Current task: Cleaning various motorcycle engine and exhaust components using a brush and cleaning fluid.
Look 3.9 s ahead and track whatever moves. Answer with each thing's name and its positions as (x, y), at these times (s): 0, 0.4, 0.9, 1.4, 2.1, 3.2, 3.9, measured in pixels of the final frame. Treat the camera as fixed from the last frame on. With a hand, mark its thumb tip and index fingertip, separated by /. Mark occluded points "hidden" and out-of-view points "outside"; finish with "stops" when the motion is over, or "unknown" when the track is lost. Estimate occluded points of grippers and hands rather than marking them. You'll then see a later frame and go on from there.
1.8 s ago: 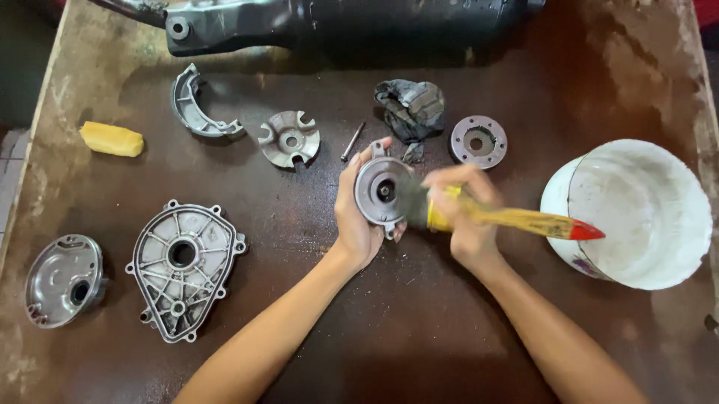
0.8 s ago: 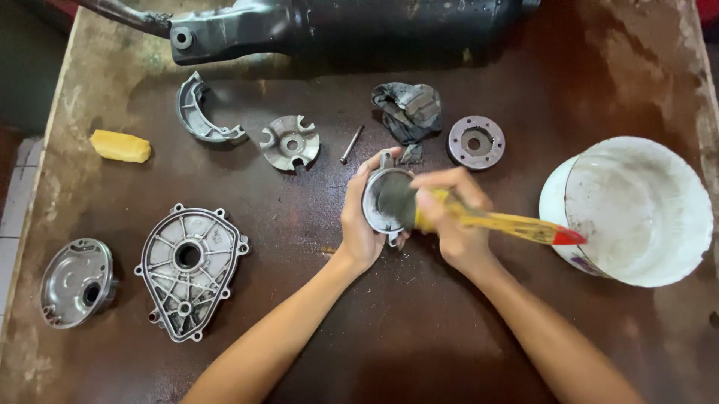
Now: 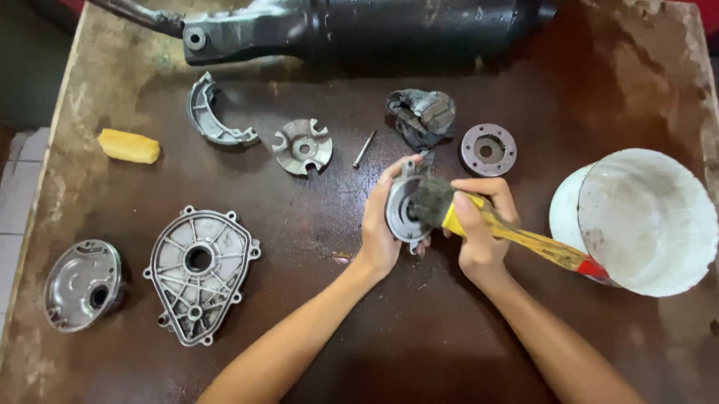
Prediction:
yellow paintbrush with red tip: (497, 228) (488, 222) (486, 212) (474, 231) (496, 229) (492, 214) (492, 226)
left hand: (380, 178)/(417, 160) (374, 175)/(408, 155) (371, 177)/(409, 159) (371, 170)/(407, 152) (365, 168)/(406, 150) (379, 173)/(421, 157) (368, 172)/(408, 153)
right hand: (459, 203)/(456, 192) (456, 195)/(453, 184) (445, 187)/(443, 178) (433, 200)/(432, 186) (469, 197)/(468, 188) (453, 191)/(451, 185) (456, 207)/(450, 200)

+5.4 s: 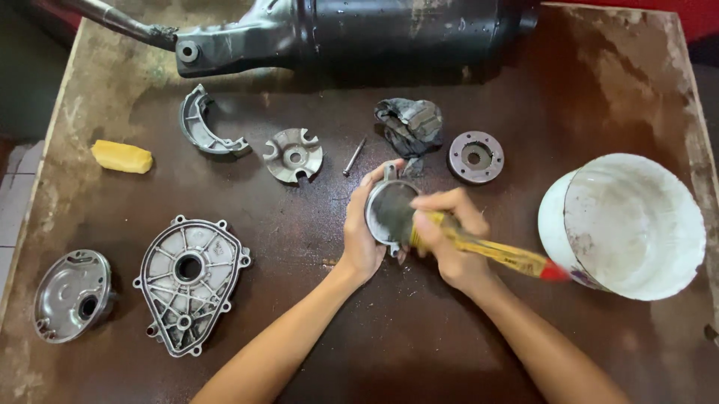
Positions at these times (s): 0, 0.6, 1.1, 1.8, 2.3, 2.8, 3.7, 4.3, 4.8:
round metal housing with two mounting tabs: (391, 210) (387, 199) (383, 200) (386, 202) (393, 201) (388, 202) (387, 202) (387, 204) (382, 197)
yellow paintbrush with red tip: (461, 239) (479, 209) (477, 224) (482, 214) (468, 224) (466, 226) (484, 218) (474, 226) (481, 213)
left hand: (360, 177)/(396, 162) (357, 169)/(396, 150) (346, 170)/(390, 149) (353, 172)/(395, 155) (363, 173)/(401, 158) (357, 172)/(397, 153) (353, 171)/(395, 154) stops
right hand: (432, 203)/(432, 193) (436, 194)/(433, 189) (444, 197)/(441, 191) (452, 186)/(447, 181) (448, 185)/(446, 176) (446, 186)/(445, 176) (459, 184)/(462, 181) (419, 222)/(424, 215) (430, 204)/(426, 202)

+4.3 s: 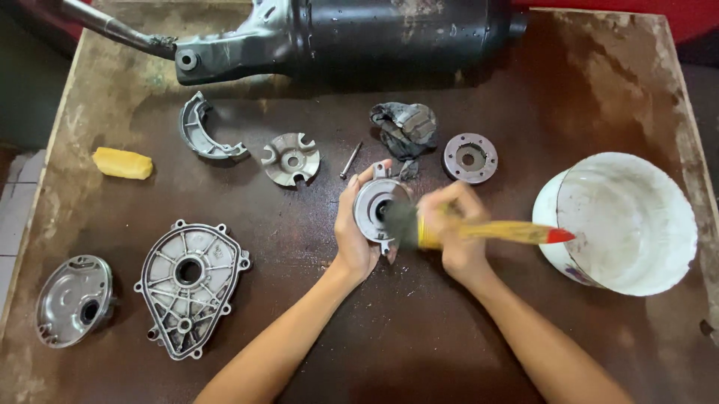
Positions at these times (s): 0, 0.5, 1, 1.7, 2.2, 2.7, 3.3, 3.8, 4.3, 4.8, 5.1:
yellow paintbrush with red tip: (467, 230) (474, 217) (470, 213) (467, 214) (470, 215) (459, 235) (516, 242) (662, 226) (489, 207) (461, 203) (462, 205)
right hand: (414, 226)/(419, 220) (424, 209)/(421, 207) (432, 199)/(434, 194) (432, 196)/(432, 189) (442, 192)/(439, 186) (437, 200)/(435, 196) (451, 224)/(452, 220) (625, 222)/(629, 218) (431, 195)/(427, 185) (412, 181)/(411, 179) (418, 179)/(419, 170)

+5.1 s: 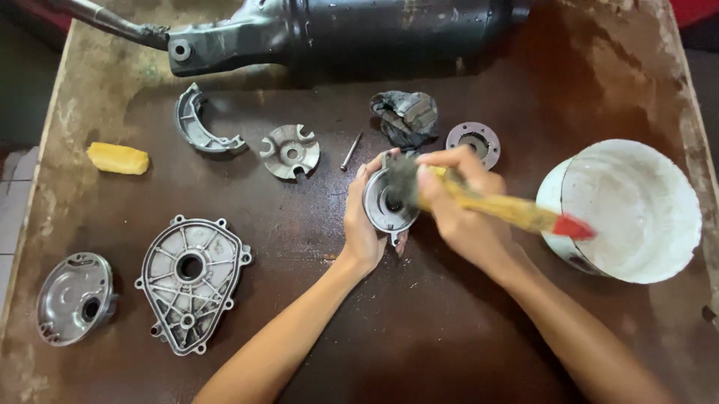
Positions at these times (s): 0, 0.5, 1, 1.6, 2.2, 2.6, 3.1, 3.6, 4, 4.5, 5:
round metal housing with two mounting tabs: (391, 200) (384, 201) (381, 206) (392, 204) (385, 207) (384, 200) (375, 208) (382, 205) (387, 203) (380, 207) (376, 206)
yellow paintbrush with red tip: (470, 200) (479, 213) (480, 239) (472, 211) (456, 242) (468, 227) (459, 251) (453, 250) (471, 229) (471, 249) (463, 236)
left hand: (358, 170)/(396, 154) (350, 173)/(390, 152) (344, 176)/(382, 154) (357, 177)/(392, 157) (351, 177)/(386, 157) (348, 173)/(384, 153) (340, 180)/(376, 158) (345, 178)/(382, 159) (353, 175)/(391, 156) (346, 179)/(382, 159) (343, 176)/(380, 157)
right hand: (425, 175)/(425, 165) (433, 187)/(429, 183) (431, 211)/(429, 206) (420, 203)/(418, 194) (414, 222)/(414, 214) (436, 200)/(430, 194) (419, 224)/(418, 216) (407, 236)/(407, 226) (439, 203)/(434, 199) (431, 215)/(432, 216) (427, 214)/(444, 236)

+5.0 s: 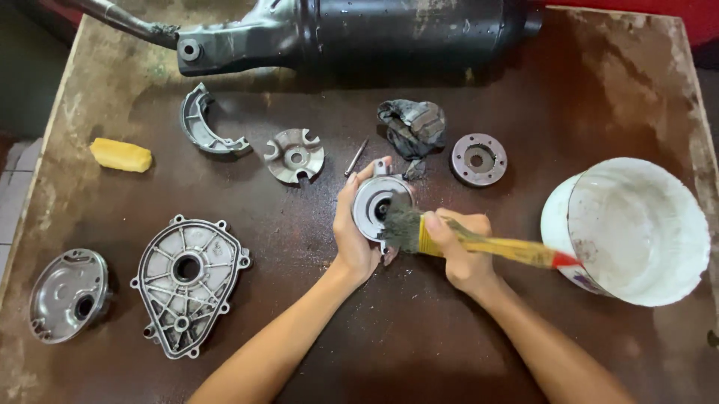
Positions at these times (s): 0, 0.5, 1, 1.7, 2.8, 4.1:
yellow paintbrush with red tip: (470, 241) (466, 238) (482, 223) (478, 220) (473, 230) (480, 220)
right hand: (434, 217)/(450, 241) (437, 223)/(427, 234) (459, 199)/(447, 216) (459, 192)/(448, 215) (445, 209)/(444, 228) (455, 196)/(442, 215)

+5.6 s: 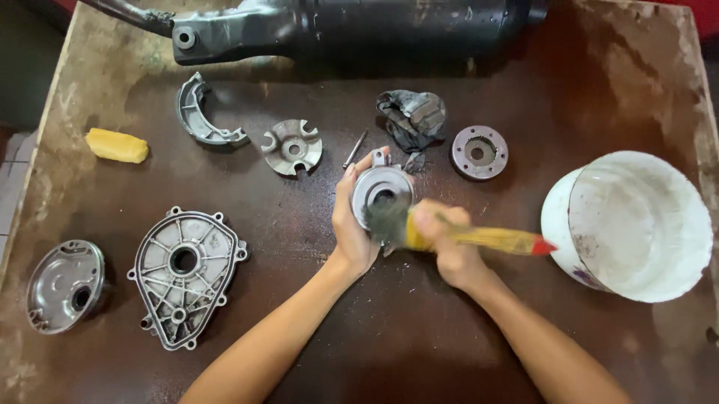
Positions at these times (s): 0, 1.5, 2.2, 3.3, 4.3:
yellow paintbrush with red tip: (454, 233) (474, 207) (474, 203) (478, 212) (470, 221)
left hand: (346, 167)/(384, 148) (344, 165)/(386, 143) (348, 165)/(388, 145) (337, 164)/(378, 144) (359, 161)/(391, 139)
right hand: (424, 217)/(433, 235) (454, 182)/(442, 203) (450, 178)/(436, 199) (447, 193)/(434, 207) (440, 195)/(435, 212)

